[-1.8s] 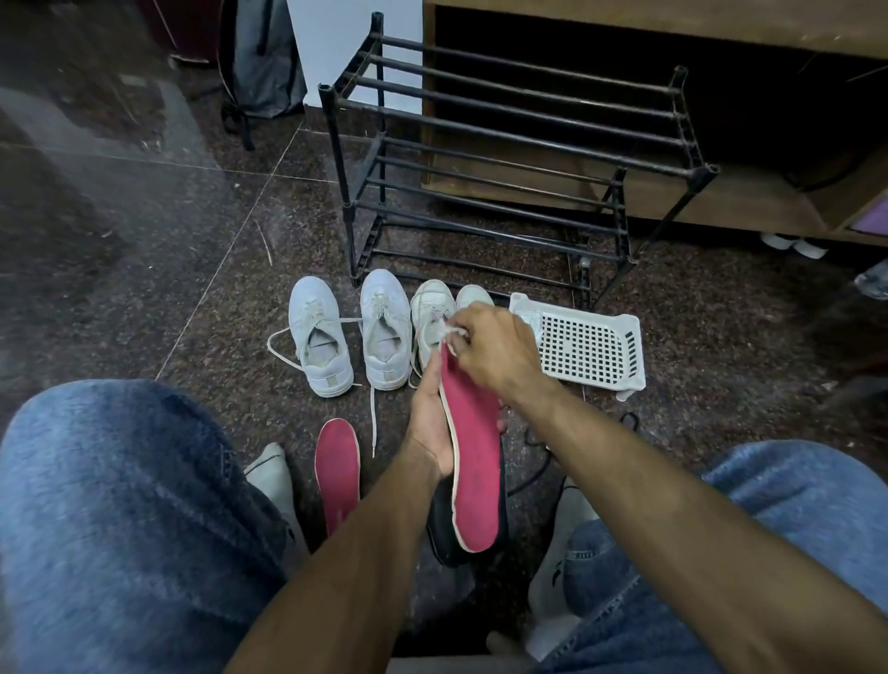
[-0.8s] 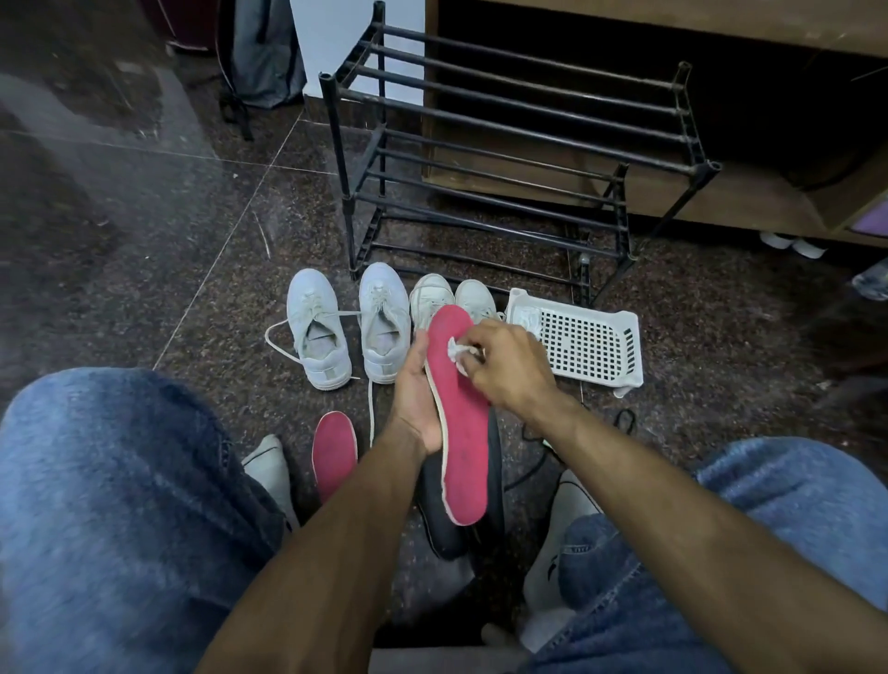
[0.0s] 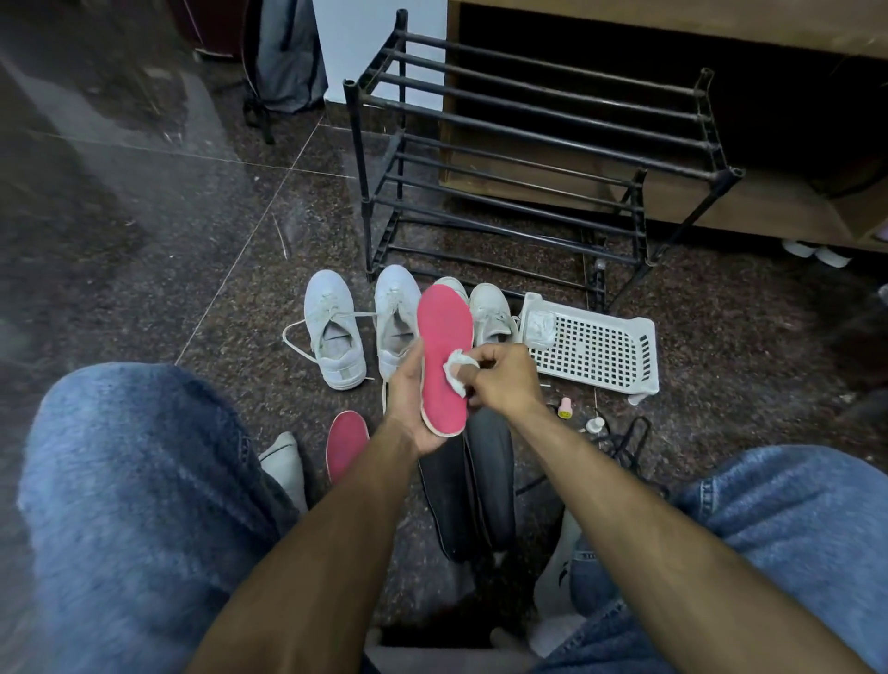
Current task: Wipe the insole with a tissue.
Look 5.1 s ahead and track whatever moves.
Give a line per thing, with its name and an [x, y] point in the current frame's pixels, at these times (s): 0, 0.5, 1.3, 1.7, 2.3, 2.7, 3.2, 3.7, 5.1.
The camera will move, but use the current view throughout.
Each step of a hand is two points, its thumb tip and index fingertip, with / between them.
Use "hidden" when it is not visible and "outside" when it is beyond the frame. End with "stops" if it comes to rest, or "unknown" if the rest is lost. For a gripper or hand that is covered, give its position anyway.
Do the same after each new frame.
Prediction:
pink insole: [444, 357] [450, 351] [416, 377] [397, 478] [416, 507] stops
pink insole: [346, 449] [346, 449] [346, 449] [346, 449] [358, 442] [369, 428] [428, 347] [455, 326] [449, 351]
crumpled white tissue: [458, 368] [455, 368] [473, 459] [474, 463] [454, 473] [456, 472] [431, 394] [450, 340] [457, 382]
left hand: [423, 335]/[470, 342] [442, 348]/[480, 349] [410, 380]/[430, 379] [390, 477]/[386, 475] [360, 485]/[339, 494] [360, 465]/[355, 483] [416, 363]/[449, 375] [438, 341]/[476, 338] [432, 357]/[469, 358]
right hand: [452, 367]/[455, 368] [455, 366]/[453, 360] [473, 460]/[465, 457] [479, 463]/[474, 462] [455, 474]/[452, 469] [452, 474]/[449, 470] [427, 398]/[433, 390] [456, 336]/[449, 330] [473, 378]/[464, 373]

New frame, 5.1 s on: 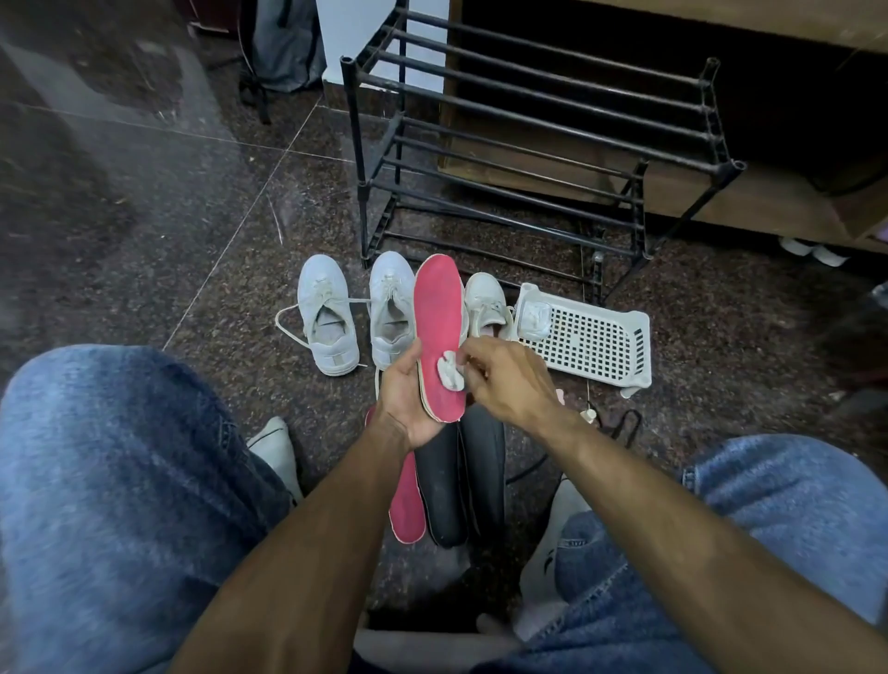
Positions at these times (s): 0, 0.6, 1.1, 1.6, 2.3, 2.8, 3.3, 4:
crumpled white tissue: [450, 370] [448, 409] [447, 378] [450, 386] [454, 345] [470, 384] [458, 357] [455, 379]
left hand: [425, 344]/[462, 346] [424, 347]/[470, 353] [426, 347]/[465, 348] [435, 352]/[472, 353] [439, 355]/[476, 349] [427, 363]/[465, 366] [442, 361]/[478, 357] [433, 367]/[473, 368]
right hand: [465, 366]/[456, 361] [447, 409]/[439, 411] [448, 380]/[446, 383] [449, 390]/[446, 389] [456, 345]/[457, 347] [471, 387]/[470, 387] [458, 356]/[464, 358] [454, 378]/[455, 380]

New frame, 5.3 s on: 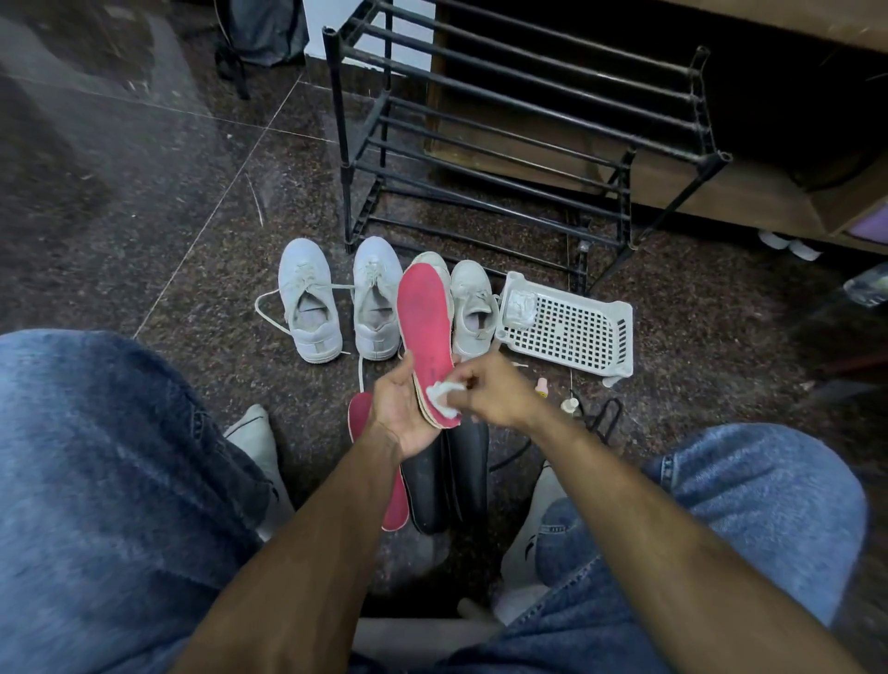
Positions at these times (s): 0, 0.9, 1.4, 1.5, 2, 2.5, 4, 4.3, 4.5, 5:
pink insole: [427, 343] [432, 328] [428, 345] [429, 349] [443, 333] [442, 358] [392, 432] [342, 446] [336, 435] [363, 417]
crumpled white tissue: [444, 397] [444, 353] [452, 391] [444, 374] [442, 354] [445, 378] [434, 444] [447, 452] [437, 450] [471, 385]
left hand: [414, 355]/[454, 359] [426, 353]/[463, 351] [411, 356]/[449, 363] [412, 358]/[449, 364] [426, 354]/[462, 356] [433, 329]/[467, 349] [373, 410]/[389, 409] [341, 432]/[339, 426] [335, 435]/[345, 435] [386, 387]/[385, 381]
right hand: [444, 395]/[441, 392] [447, 348]/[446, 348] [452, 393]/[448, 391] [440, 369]/[439, 372] [443, 354]/[439, 355] [439, 379]/[439, 374] [435, 447]/[433, 445] [445, 457]/[458, 457] [435, 457]/[443, 456] [471, 392]/[473, 393]

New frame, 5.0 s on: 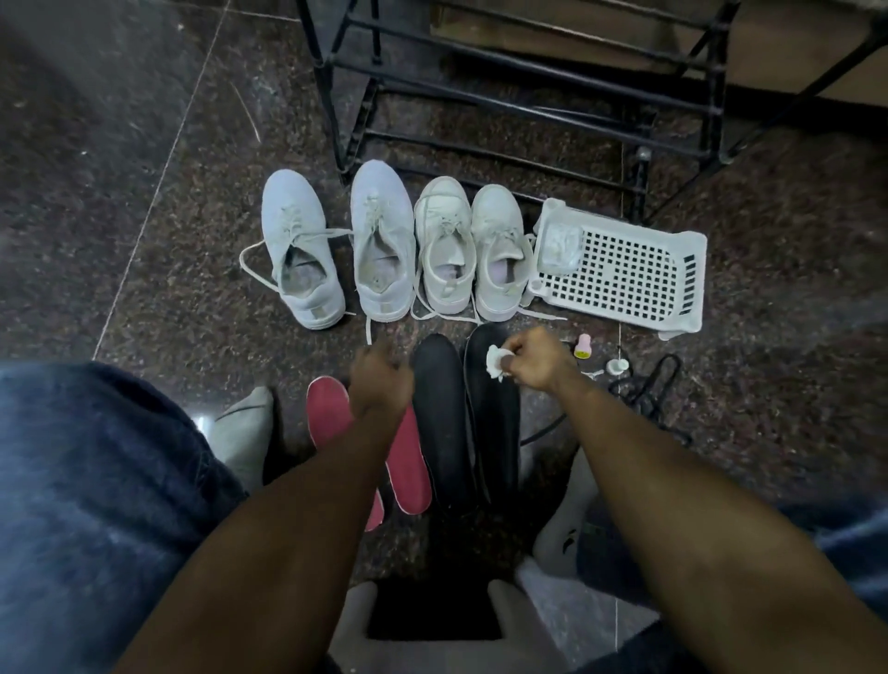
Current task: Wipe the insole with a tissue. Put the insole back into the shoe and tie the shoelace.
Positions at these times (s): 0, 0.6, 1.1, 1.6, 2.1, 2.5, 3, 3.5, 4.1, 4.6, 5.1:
crumpled white tissue: [498, 361] [559, 242] [562, 249] stops
black insole: [494, 410] [494, 410] [494, 410] [490, 402] [497, 402] [542, 355] [558, 345] [545, 333] [504, 353] [455, 348] [400, 305]
bluish-white knit sneaker: [383, 239] [383, 239] [383, 239] [383, 239] [383, 239] [383, 239] [383, 239] [383, 239] [383, 233] [374, 268] [341, 257]
off-white sneaker: [499, 252] [499, 252] [499, 252] [499, 252] [499, 252] [501, 248] [502, 332] [500, 326] [503, 257] stops
left hand: [396, 367]/[394, 356] [453, 318]/[454, 272] [445, 334]/[445, 293] [430, 367]/[439, 365] [467, 301]/[475, 279] [480, 315]/[500, 272] [501, 368]/[502, 363] [487, 327]/[475, 314] [407, 299]/[393, 269] [377, 312]/[389, 304] [317, 323]/[316, 307]
right hand: [499, 366]/[500, 369] [563, 254]/[561, 239] [539, 326]/[538, 324] [462, 422]/[511, 395] [481, 420]/[534, 374] [523, 368]/[565, 347] [538, 357]/[585, 328] [515, 341]/[574, 307] [488, 376]/[535, 318] [441, 378]/[477, 312] [375, 332]/[411, 264]

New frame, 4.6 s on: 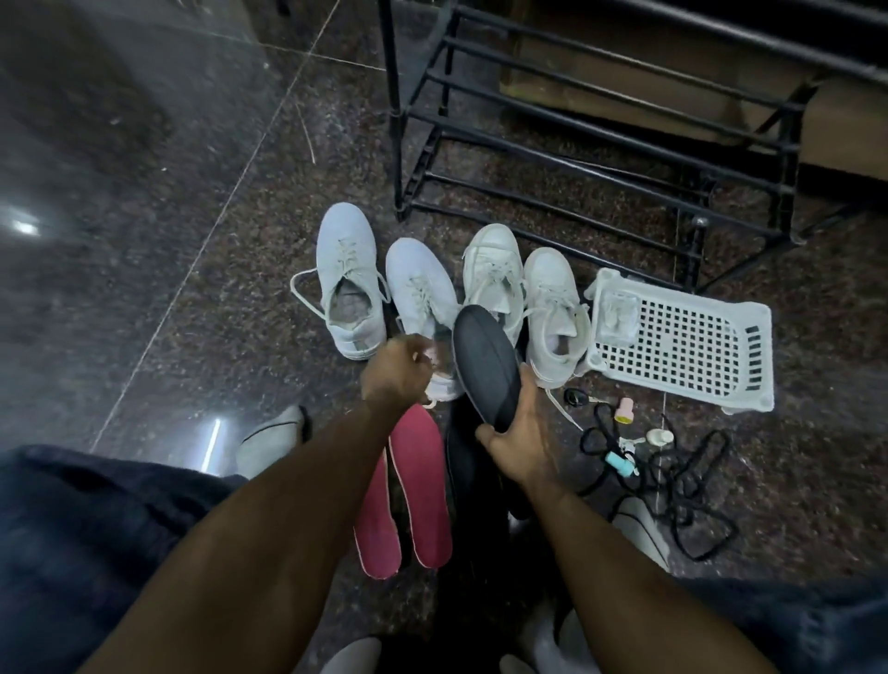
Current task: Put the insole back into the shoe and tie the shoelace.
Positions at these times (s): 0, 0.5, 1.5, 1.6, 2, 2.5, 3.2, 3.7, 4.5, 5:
black insole: [493, 396] [434, 345] [462, 312] [467, 311] [467, 310] [467, 310] [478, 321] [490, 380] [447, 384] [449, 362]
bluish-white knit sneaker: [350, 279] [351, 293] [352, 319] stops
bluish-white knit sneaker: [425, 308] [395, 296] [419, 306] [419, 308] [420, 303] [422, 304] [422, 314] stops
left hand: [422, 354]/[434, 345] [361, 356]/[360, 339] [407, 328]/[414, 328] [403, 329]/[405, 325] [432, 342]/[413, 326] [414, 325]/[410, 318] [414, 306]/[410, 311] [410, 311]/[426, 304] [427, 315]/[431, 320] [429, 318]/[430, 324]
right hand: [480, 430]/[523, 365] [419, 375]/[462, 309] [440, 341]/[494, 286] [448, 342]/[497, 284] [453, 345]/[498, 284] [452, 346]/[499, 286] [465, 343]/[504, 283] [499, 416]/[504, 346] [435, 366]/[457, 353] [450, 388]/[480, 369]

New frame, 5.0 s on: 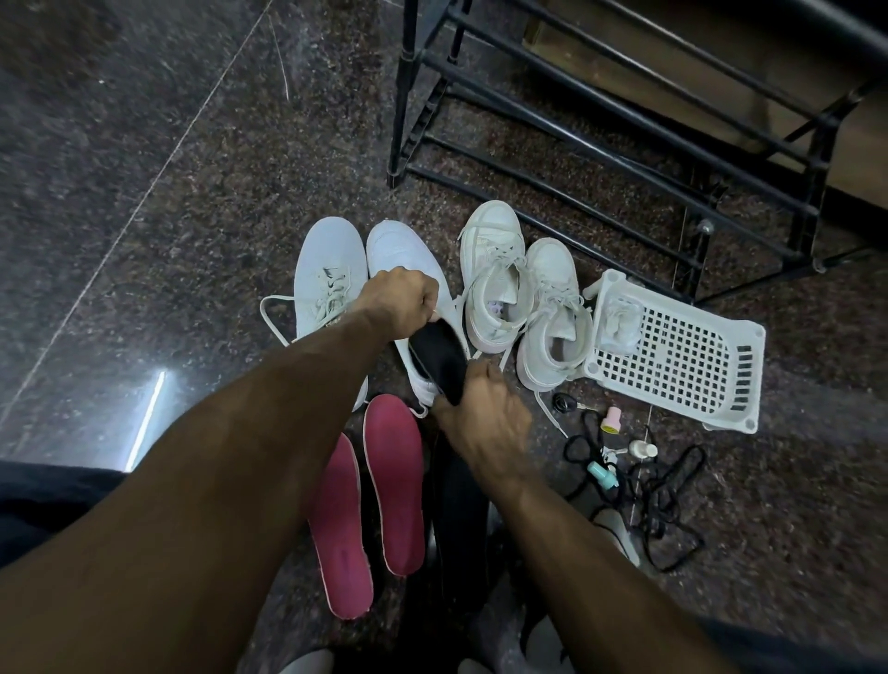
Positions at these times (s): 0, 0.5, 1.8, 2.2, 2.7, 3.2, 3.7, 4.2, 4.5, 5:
black insole: [444, 364] [438, 342] [441, 345] [440, 349] stops
black insole: [461, 514] [461, 514] [461, 514] [461, 514] [457, 485] [480, 480] [392, 386] [355, 319] [383, 306] [375, 306]
bluish-white knit sneaker: [330, 296] [330, 296] [330, 296] [330, 296] [332, 315] [333, 314] [337, 322] [327, 322] [340, 318] [338, 310]
left hand: [422, 307]/[423, 315] [421, 301]/[428, 308] [428, 306]/[433, 311] [429, 312]/[433, 314] [333, 344]/[328, 305] [325, 334]/[310, 307] [324, 334]/[316, 327] [321, 326]/[313, 329] [308, 332]/[304, 325] [346, 344]/[336, 326]
right hand: [441, 391]/[475, 371] [430, 347]/[470, 335] [430, 397]/[436, 382] [431, 389]/[428, 366] [411, 508]/[495, 462] [451, 502]/[509, 466] [381, 412]/[428, 344] [345, 355]/[405, 284] [378, 339]/[428, 268] [372, 344]/[417, 272]

